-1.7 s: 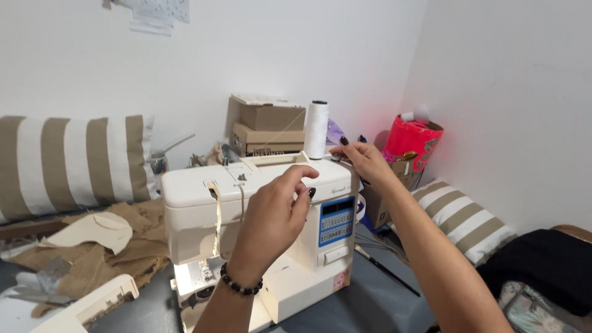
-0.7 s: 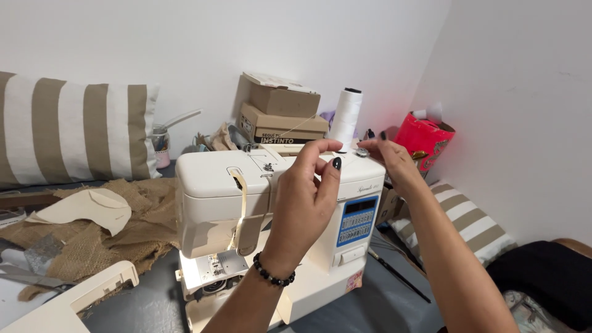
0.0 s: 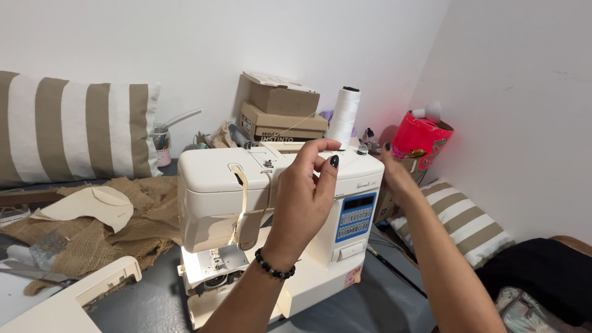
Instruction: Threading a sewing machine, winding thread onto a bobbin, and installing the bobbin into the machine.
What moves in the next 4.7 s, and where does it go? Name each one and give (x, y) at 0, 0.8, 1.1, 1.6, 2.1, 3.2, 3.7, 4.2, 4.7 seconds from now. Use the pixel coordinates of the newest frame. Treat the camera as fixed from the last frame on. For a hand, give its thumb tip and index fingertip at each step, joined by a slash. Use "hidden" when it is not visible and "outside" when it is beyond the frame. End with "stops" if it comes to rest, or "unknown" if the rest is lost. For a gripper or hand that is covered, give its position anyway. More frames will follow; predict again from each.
white thread spool: (344, 117) (344, 117) (358, 121) (347, 123) (348, 125) (341, 119) stops
left hand: (330, 163)/(337, 147) (331, 164)/(339, 150) (331, 171)/(338, 152) (348, 186)/(345, 169) (349, 195)/(342, 173) (344, 193)/(343, 172) (325, 202)/(315, 196) (373, 205)/(382, 208) (366, 222)/(352, 223)
right hand: (383, 141)/(366, 161) (386, 134)/(371, 130) (383, 120)/(364, 129) (330, 112)/(344, 75) (334, 95)/(342, 93) (332, 95)/(339, 90) (367, 96)/(365, 99) (358, 148)/(355, 142) (365, 142)/(366, 146)

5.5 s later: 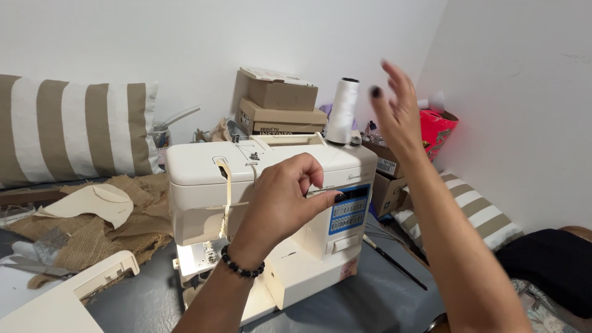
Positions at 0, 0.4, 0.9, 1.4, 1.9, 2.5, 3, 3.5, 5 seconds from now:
white thread spool: (343, 111) (334, 111) (338, 118) (338, 117) (338, 118) (332, 115) (332, 115) (332, 114) (340, 122)
right hand: (373, 91)/(378, 68) (319, 80)/(333, 71) (323, 88)/(327, 83) (317, 81)/(328, 80) (316, 81)/(330, 81) (313, 82)/(326, 82) (317, 81)/(325, 80) (310, 82)/(325, 77) (319, 87)/(329, 82)

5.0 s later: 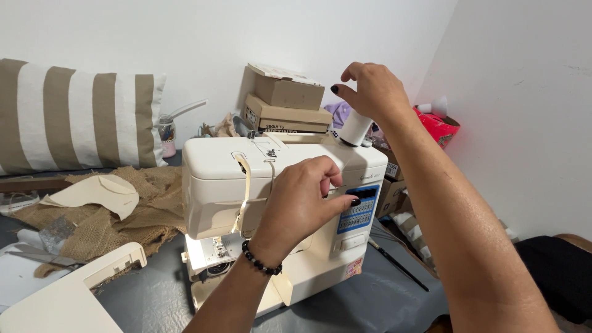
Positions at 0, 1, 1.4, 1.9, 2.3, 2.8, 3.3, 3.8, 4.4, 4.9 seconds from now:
white thread spool: (359, 122) (362, 109) (362, 109) (362, 109) (350, 112) (354, 118) (353, 117) (352, 117) (352, 117) (359, 121)
left hand: (350, 200)/(335, 188) (395, 214)/(391, 215) (370, 212)/(357, 208) (355, 201)/(344, 190) stops
right hand: (337, 86)/(347, 81) (386, 152)/(374, 149) (388, 167)/(384, 157) (357, 80)/(370, 56) (340, 89)/(346, 78) (342, 86)/(347, 81) (341, 86)/(346, 82) (342, 84)/(346, 80) stops

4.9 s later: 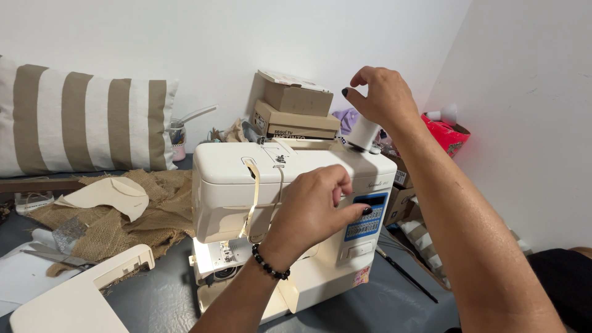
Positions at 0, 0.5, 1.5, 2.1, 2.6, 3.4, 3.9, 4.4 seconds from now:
white thread spool: (366, 128) (359, 117) (362, 126) (361, 124) (362, 126) (362, 115) stops
left hand: (358, 210)/(350, 196) (359, 209)/(349, 195) (360, 209)/(350, 194) (359, 209)/(350, 193) (360, 209)/(351, 193) (358, 194)/(355, 192) (348, 178)/(354, 185) (353, 174)/(358, 183)
right hand: (352, 91)/(356, 83) (345, 90)/(358, 80) (347, 95)/(358, 85) (346, 94)/(359, 87) (344, 92)/(358, 85) (379, 81)/(375, 82) (400, 130)/(377, 145) (373, 152)/(373, 146)

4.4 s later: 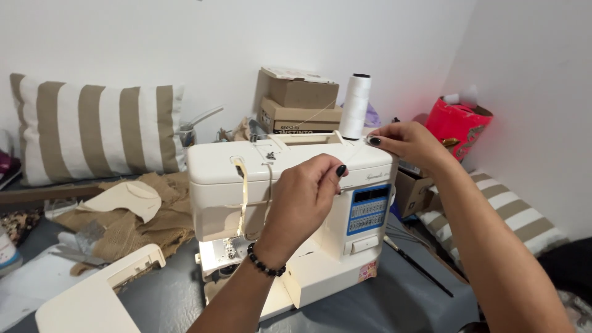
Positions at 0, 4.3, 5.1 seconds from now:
small bobbin: (372, 140) hidden outside

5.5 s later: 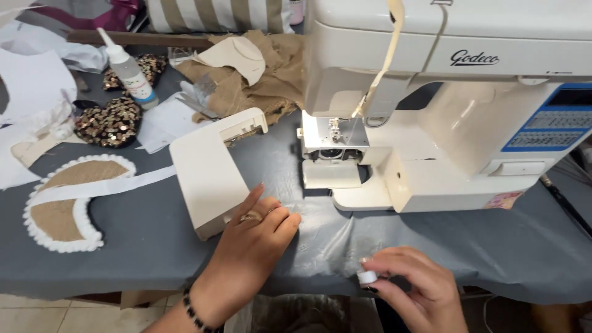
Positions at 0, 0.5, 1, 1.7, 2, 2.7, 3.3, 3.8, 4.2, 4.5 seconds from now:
small bobbin: (367, 277) (350, 238) (346, 232) (336, 227) (339, 235) (339, 240) (339, 250) hidden hidden hidden
metal bobbin case: (310, 229) (342, 232) (345, 238) (337, 232) (341, 239) (344, 244) (345, 254) (296, 238) (285, 207) (279, 189)
left hand: (279, 226)/(298, 219) (339, 237)/(352, 221) (335, 239)/(349, 224) (340, 249)/(343, 217) (342, 247)/(348, 227) (347, 252)/(348, 232) (337, 257)/(351, 244) (291, 238)/(300, 226) unknown
right hand: (374, 278)/(368, 263) (360, 241)/(354, 233) (350, 238)/(359, 227) (366, 248)/(359, 246) (374, 251)/(366, 250) (359, 278)/(350, 285) (388, 259)/(381, 262) (357, 293)/(350, 302) (351, 217)/(321, 185) (367, 192)/(395, 194)

